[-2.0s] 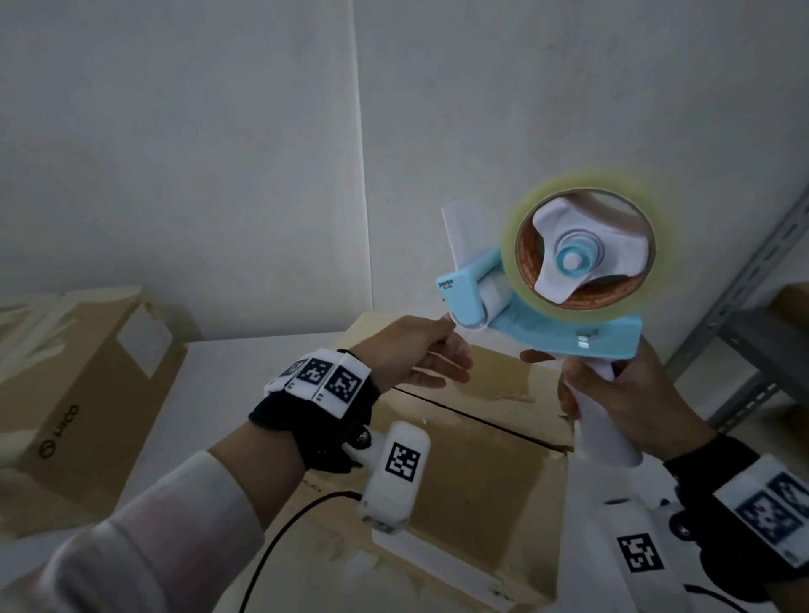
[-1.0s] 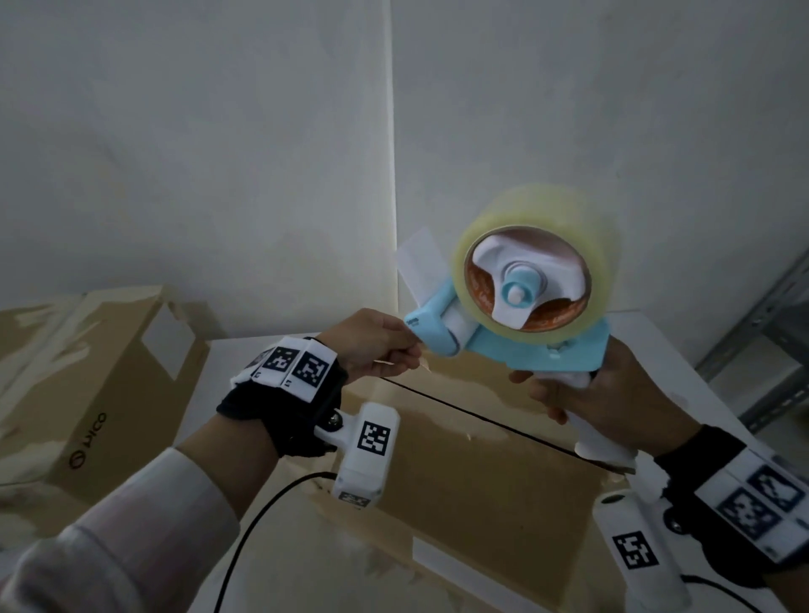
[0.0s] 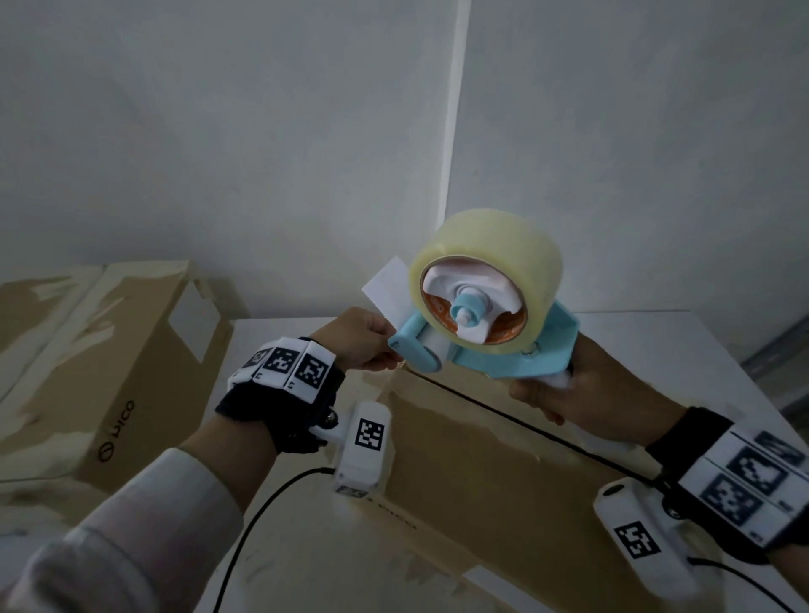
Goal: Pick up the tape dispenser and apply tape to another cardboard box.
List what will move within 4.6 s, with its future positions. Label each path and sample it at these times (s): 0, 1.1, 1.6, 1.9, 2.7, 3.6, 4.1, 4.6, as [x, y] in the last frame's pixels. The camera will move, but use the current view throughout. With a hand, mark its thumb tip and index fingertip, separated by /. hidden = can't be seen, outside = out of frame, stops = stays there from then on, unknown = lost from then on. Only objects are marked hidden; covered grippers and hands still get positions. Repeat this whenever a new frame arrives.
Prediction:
blue and white tape dispenser: [478, 316] [487, 344] [471, 343] [472, 344] [498, 316] [466, 344] stops
left hand: [396, 346]/[406, 353] [371, 333]/[362, 349] [369, 340]/[362, 353] [371, 339]/[360, 353] [368, 308]/[359, 311] [362, 342]/[354, 356] [369, 366]/[365, 380] [387, 397]/[394, 405]
right hand: [500, 378]/[503, 362] [507, 404]/[509, 377] [499, 401]/[492, 366] [499, 407]/[491, 373] [516, 386]/[517, 375] [496, 409]/[485, 375] [492, 403]/[482, 378] [491, 404]/[479, 373]

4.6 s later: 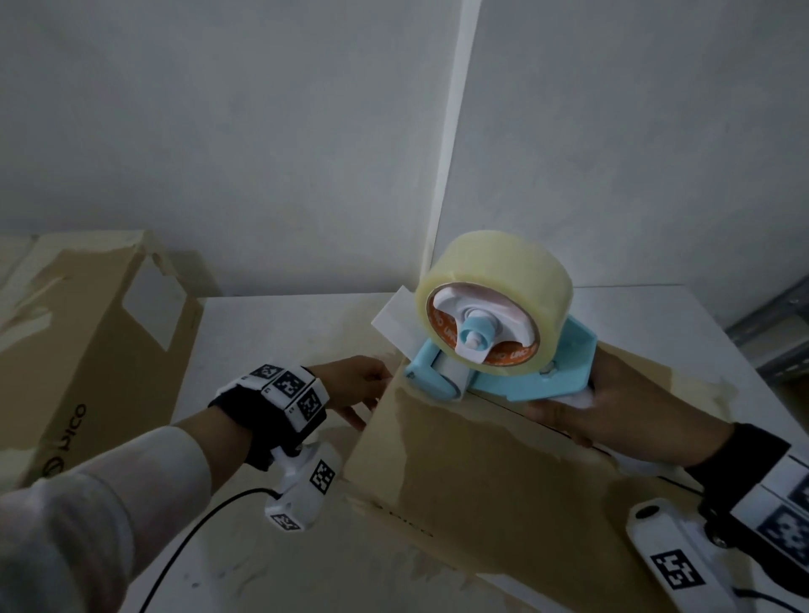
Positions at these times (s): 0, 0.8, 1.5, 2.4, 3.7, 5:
blue and white tape dispenser: [496, 331] [520, 371] [603, 407] outside hidden hidden
left hand: [388, 387]/[394, 394] [400, 388]/[400, 411] [467, 430]/[428, 344] [506, 454]/[451, 353] [651, 527]/[515, 377] outside/[685, 467]
right hand: [530, 409]/[502, 365] [527, 407]/[502, 373] [514, 399]/[533, 392] [627, 464]/[569, 384] outside outside

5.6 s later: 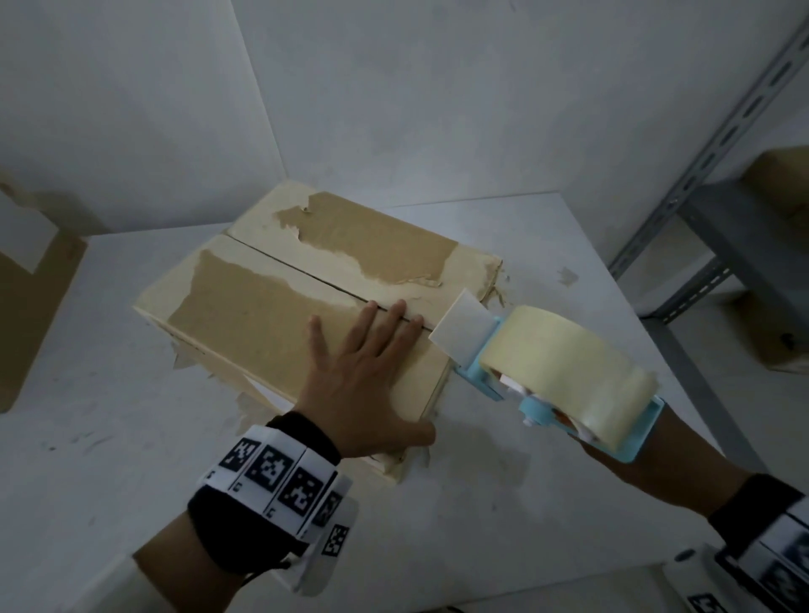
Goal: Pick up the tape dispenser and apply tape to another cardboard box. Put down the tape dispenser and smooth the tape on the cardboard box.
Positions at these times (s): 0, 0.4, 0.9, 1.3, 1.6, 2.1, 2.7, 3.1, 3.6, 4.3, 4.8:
blue and white tape dispenser: [562, 382] [559, 390] [548, 386] [576, 383] [538, 356] [508, 357] [510, 345] stops
cardboard box with torn top flaps: [322, 297] [322, 297] [322, 297] [322, 297] [322, 297] [322, 297] [322, 297] [322, 297] [322, 297] [322, 297] [258, 290]
left hand: [440, 426]/[420, 306] [438, 424]/[420, 306] [434, 422]/[420, 304] [410, 398]/[398, 288] [412, 395]/[419, 295] [429, 371]/[448, 305] [441, 384]/[430, 350] [323, 288]/[312, 234] [233, 249]/[205, 214] [247, 281]/[208, 249] [230, 272]/[195, 244]
right hand: [596, 454]/[569, 413] [575, 441]/[575, 404] [567, 440]/[566, 393] [565, 454]/[591, 415] [559, 419]/[577, 369] [519, 411]/[545, 363] [516, 408]/[560, 356] [402, 302]/[425, 262] [383, 341]/[409, 297] [375, 257]/[414, 223] [303, 313]/[346, 305]

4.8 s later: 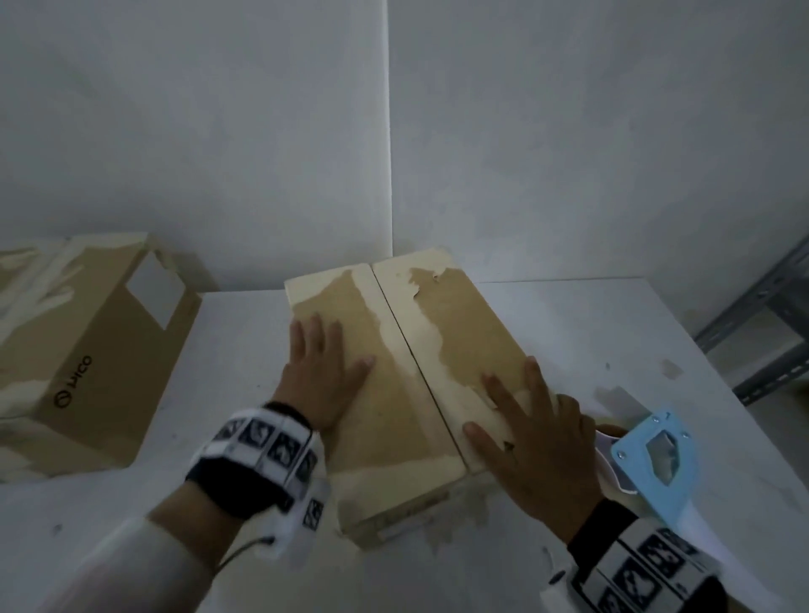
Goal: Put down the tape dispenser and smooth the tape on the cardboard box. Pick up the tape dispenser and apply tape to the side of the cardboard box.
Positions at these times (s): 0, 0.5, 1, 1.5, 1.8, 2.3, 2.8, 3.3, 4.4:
blue and white tape dispenser: [651, 461] [651, 461] [651, 461] [651, 461] [648, 463] [687, 349] [570, 322] [497, 323] [436, 365]
cardboard box with torn top flaps: [411, 379] [406, 348] stops
left hand: [376, 356]/[335, 322] [389, 403]/[362, 390] [397, 386]/[393, 358] [399, 402]/[387, 374] [404, 400]/[392, 357] [418, 365]/[415, 351] [420, 325]/[459, 366] [390, 375]/[406, 377] [269, 404]/[271, 418]
right hand: [464, 411]/[482, 396] [391, 407]/[396, 342] [415, 447]/[409, 419] [641, 527]/[672, 441] [675, 529]/[696, 462] [672, 409]/[666, 410] [587, 385]/[561, 402] [528, 391]/[518, 403] [503, 436]/[493, 411]

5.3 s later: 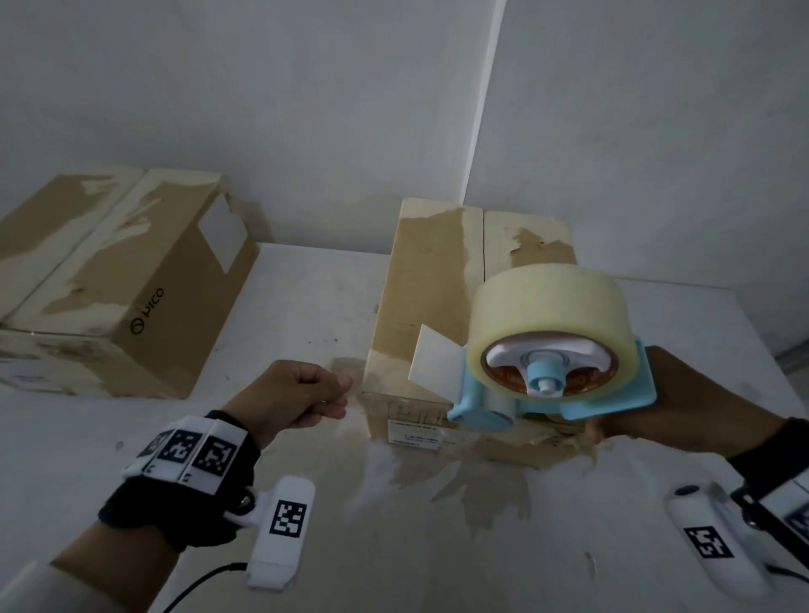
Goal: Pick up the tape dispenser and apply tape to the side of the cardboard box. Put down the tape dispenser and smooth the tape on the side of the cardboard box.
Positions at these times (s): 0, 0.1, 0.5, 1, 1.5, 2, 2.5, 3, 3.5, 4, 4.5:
blue and white tape dispenser: [547, 364] [550, 365] [554, 369] [555, 365] [547, 359] [726, 403] [750, 429] [706, 461] [661, 455] [638, 459] [631, 481]
cardboard box with torn top flaps: [461, 319] [461, 319] [461, 319] [461, 319] [461, 319] [472, 325] [478, 322] [491, 321] stops
left hand: [350, 376]/[350, 390] [355, 377]/[354, 392] [359, 387]/[354, 394] [336, 368]/[345, 378] [402, 357]/[402, 356] [405, 354]/[402, 352] [401, 342]/[390, 322] [592, 473]/[575, 422] [627, 469]/[602, 400] [519, 440]/[484, 361] [469, 418]/[448, 356]
right hand: [570, 436]/[583, 417] [567, 449]/[578, 416] [608, 464]/[560, 412] [567, 432]/[581, 426] [567, 435]/[582, 425] [745, 479]/[774, 478] [756, 510]/[802, 524] [737, 532]/[768, 541] [698, 522]/[733, 508] [690, 519]/[709, 468] [577, 441]/[601, 400]

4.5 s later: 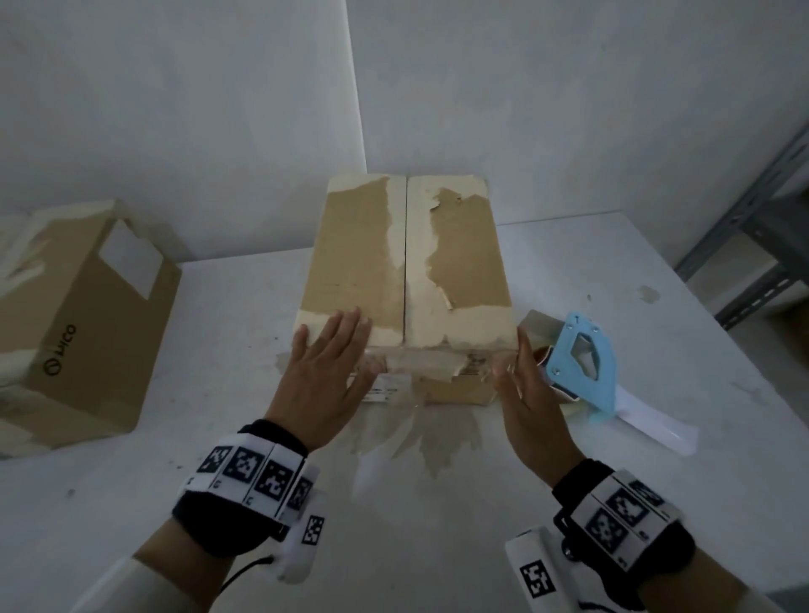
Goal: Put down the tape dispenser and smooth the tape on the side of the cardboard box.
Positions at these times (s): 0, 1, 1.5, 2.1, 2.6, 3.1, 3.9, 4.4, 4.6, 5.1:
cardboard box with torn top flaps: [404, 284] [404, 284] [404, 284] [404, 284] [405, 269] [406, 269] [405, 269] [386, 277] stops
left hand: [382, 362]/[369, 319] [356, 359]/[358, 327] [305, 347]/[314, 314] [297, 351]/[308, 328] [314, 339]/[310, 313] [308, 346]/[307, 316] [314, 345]/[315, 295] [282, 322]/[278, 298] [278, 319]/[278, 296] [341, 311]/[289, 278]
right hand: [489, 361]/[510, 324] [439, 362]/[451, 326] [492, 353]/[492, 318] [494, 337]/[500, 343] [480, 343]/[489, 325] [489, 342]/[491, 321] [485, 350]/[482, 292] [461, 360]/[460, 346] [453, 368]/[461, 355] [459, 290]/[457, 268]

